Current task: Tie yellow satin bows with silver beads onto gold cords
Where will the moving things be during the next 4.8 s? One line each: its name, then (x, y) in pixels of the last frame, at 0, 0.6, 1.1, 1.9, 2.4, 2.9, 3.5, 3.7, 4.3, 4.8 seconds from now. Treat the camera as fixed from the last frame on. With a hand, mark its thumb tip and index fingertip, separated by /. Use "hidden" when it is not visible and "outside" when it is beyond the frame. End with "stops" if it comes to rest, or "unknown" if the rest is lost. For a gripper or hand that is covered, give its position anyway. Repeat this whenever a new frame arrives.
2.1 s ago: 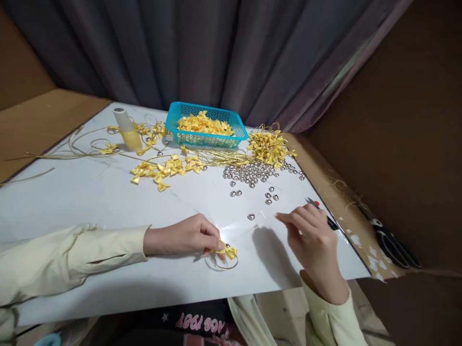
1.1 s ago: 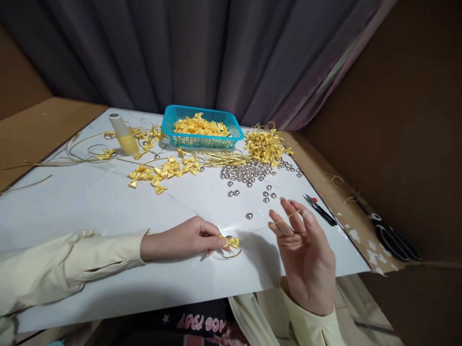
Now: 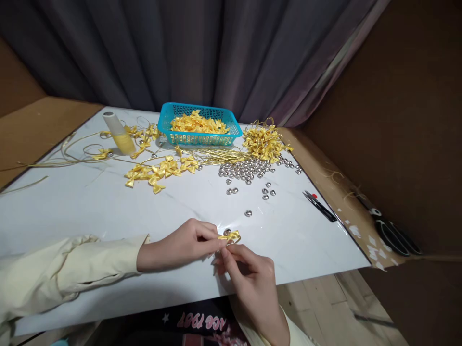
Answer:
yellow satin bow with silver bead and gold loop: (230, 237) (227, 236) (227, 237) (223, 243) (226, 246) (221, 247) (225, 236) (223, 232) (222, 228) (221, 228)
sewing needle with yellow thread: (224, 246) (229, 248) (228, 244) (229, 242) (231, 236) (223, 248) (230, 247) (225, 245) (224, 239) (220, 239)
left hand: (228, 242)/(217, 265) (229, 243)/(206, 261) (225, 244)/(203, 260) (219, 245)/(209, 258) (222, 249)/(208, 265) (219, 250)/(205, 266) (222, 241)/(206, 260) (220, 237)/(204, 255) (220, 232)/(201, 247) (218, 233)/(201, 248)
right hand: (224, 250)/(217, 258) (232, 252)/(229, 254) (229, 250)/(231, 247) (242, 248)/(225, 248) (238, 231)/(235, 241) (233, 245)/(230, 262) (241, 245)/(238, 259) (236, 246)/(232, 260) (219, 251)/(225, 235) (222, 244)/(216, 246)

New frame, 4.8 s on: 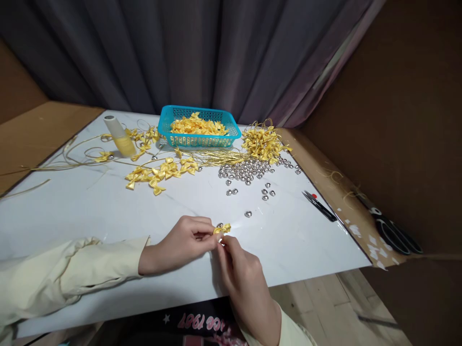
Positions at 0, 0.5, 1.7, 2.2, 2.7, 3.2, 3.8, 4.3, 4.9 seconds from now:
yellow satin bow with silver bead and gold loop: (222, 229) (224, 226) (225, 224) (222, 221) (223, 226) (221, 244) (223, 244) (222, 242) (220, 250)
left hand: (218, 234)/(202, 250) (222, 231)/(202, 244) (224, 228)/(216, 243) (224, 225)/(207, 239) (224, 232)/(208, 246) (220, 248)/(211, 260) (222, 250)/(201, 254) (216, 250)/(201, 258) (223, 255)/(208, 267)
right hand: (222, 245)/(216, 247) (222, 242)/(213, 251) (222, 236)/(221, 261) (222, 239)/(226, 238) (226, 241)/(242, 224) (226, 236)/(230, 215) (230, 226)/(237, 214) (215, 238)/(240, 256) (225, 234)/(243, 259)

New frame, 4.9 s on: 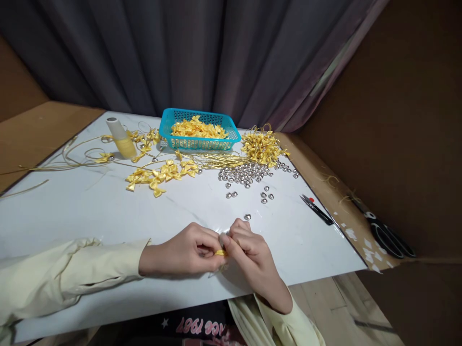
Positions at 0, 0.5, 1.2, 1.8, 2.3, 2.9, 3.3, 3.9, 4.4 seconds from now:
yellow satin bow with silver bead and gold loop: (220, 252) (226, 256) (225, 257) (226, 249) (225, 250) (226, 249) (227, 239) (229, 251) (219, 261)
sewing needle with yellow thread: hidden (258, 227) (289, 215) (257, 210) (235, 246) (233, 236) (233, 230) stops
left hand: (222, 257)/(208, 270) (225, 264)/(205, 273) (225, 265)/(219, 276) (230, 257)/(225, 265) (229, 256)/(221, 265) (230, 254)/(224, 265) (230, 228)/(226, 258) (232, 242)/(222, 245) (224, 252)/(229, 262)
right hand: (225, 236)/(243, 261) (264, 214)/(273, 242) (297, 203)/(300, 232) (261, 220)/(252, 223) (242, 245)/(233, 255) (246, 236)/(234, 245) (245, 231)/(234, 234) (245, 235)/(231, 234) (231, 232)/(223, 205)

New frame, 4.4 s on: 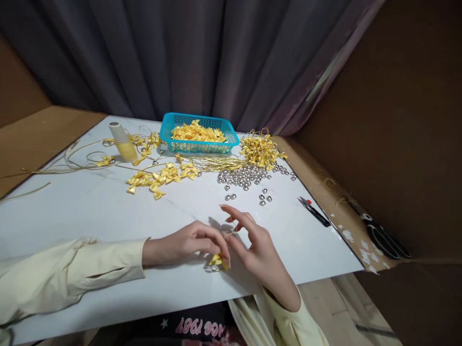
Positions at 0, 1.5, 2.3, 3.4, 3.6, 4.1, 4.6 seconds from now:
yellow satin bow with silver bead and gold loop: (218, 261) (229, 234) (227, 236) (221, 221) (221, 221) (221, 221) (215, 223)
black thread snips: (315, 212) (252, 253) (246, 249) (251, 245) (273, 229) (274, 221) (281, 218)
sewing needle with yellow thread: (231, 233) hidden hidden (204, 197) (190, 195) (191, 199) (189, 194)
left hand: (224, 252)/(228, 262) (226, 227)/(236, 230) (227, 229)/(237, 229) (208, 186)/(213, 192) (196, 176)/(196, 186) (190, 189)/(180, 200) (214, 224)/(222, 218)
right hand: (230, 232)/(222, 206) (244, 252)/(238, 247) (240, 246)/(232, 241) (242, 243)/(237, 242) (270, 229)/(265, 231) (261, 219)/(262, 218) (220, 232)/(220, 233)

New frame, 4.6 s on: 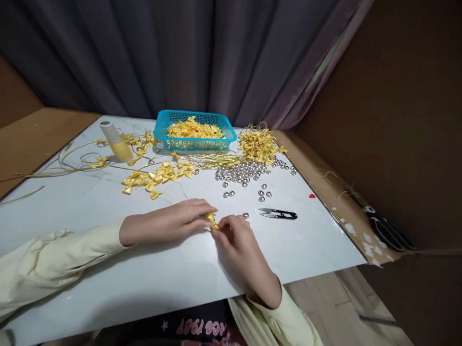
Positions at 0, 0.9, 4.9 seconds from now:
left hand: (211, 222)/(220, 215) (211, 225)/(226, 220) (203, 175)/(196, 182)
right hand: (218, 230)/(218, 232) (225, 230)/(230, 224) (233, 179)/(228, 167)

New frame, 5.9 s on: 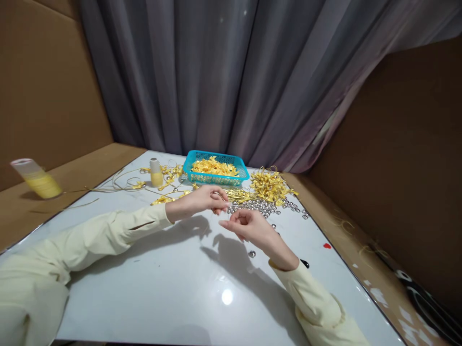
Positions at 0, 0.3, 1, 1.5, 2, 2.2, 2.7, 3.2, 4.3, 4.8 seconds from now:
left hand: (232, 206)/(228, 203) (234, 199)/(230, 199) (228, 194)/(226, 192) (212, 189)/(211, 194) (236, 216)/(238, 217) (229, 215)/(230, 215) (227, 206)/(227, 212) (228, 220)/(219, 233) (228, 214)/(227, 221) (226, 215)/(226, 223)
right hand: (218, 222)/(230, 228) (210, 217)/(210, 225) (209, 213)/(209, 220) (227, 214)/(224, 220) (232, 216)/(228, 219) (237, 214)/(229, 214) (234, 214)/(228, 220) (231, 213)/(235, 226) (230, 218)/(230, 229) (230, 219)/(222, 220)

